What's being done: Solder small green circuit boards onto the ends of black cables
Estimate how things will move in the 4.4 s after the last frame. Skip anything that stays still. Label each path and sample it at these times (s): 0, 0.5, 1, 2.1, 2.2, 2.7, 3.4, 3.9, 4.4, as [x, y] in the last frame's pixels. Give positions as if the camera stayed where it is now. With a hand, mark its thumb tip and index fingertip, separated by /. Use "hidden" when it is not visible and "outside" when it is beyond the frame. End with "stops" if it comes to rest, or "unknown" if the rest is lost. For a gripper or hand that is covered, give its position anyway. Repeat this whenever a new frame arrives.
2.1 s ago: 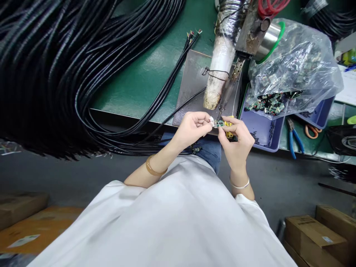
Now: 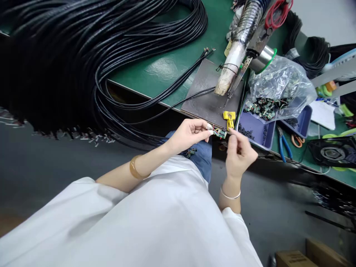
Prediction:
small green circuit board: [221, 134] [220, 131] [216, 127] [222, 119] [222, 118] [224, 116] [225, 112] stops
black cable: [200, 131] [205, 126] [203, 124] [205, 118] [205, 117] [206, 115] [208, 111] stops
left hand: [217, 134]/[212, 132] [216, 133]/[214, 133] [215, 130]/[212, 129] [216, 117]/[215, 114] [216, 115]/[216, 113] [217, 114]/[217, 111] [219, 110]/[218, 110] [219, 111]/[219, 110] [217, 114]/[217, 113]
right hand: [231, 137]/[229, 132] [225, 134]/[222, 126] [219, 133]/[216, 122] [224, 123]/[226, 125] [223, 123]/[226, 124] [227, 120]/[228, 122] [226, 117]/[227, 118] [227, 118]/[227, 118] [225, 120]/[225, 120]

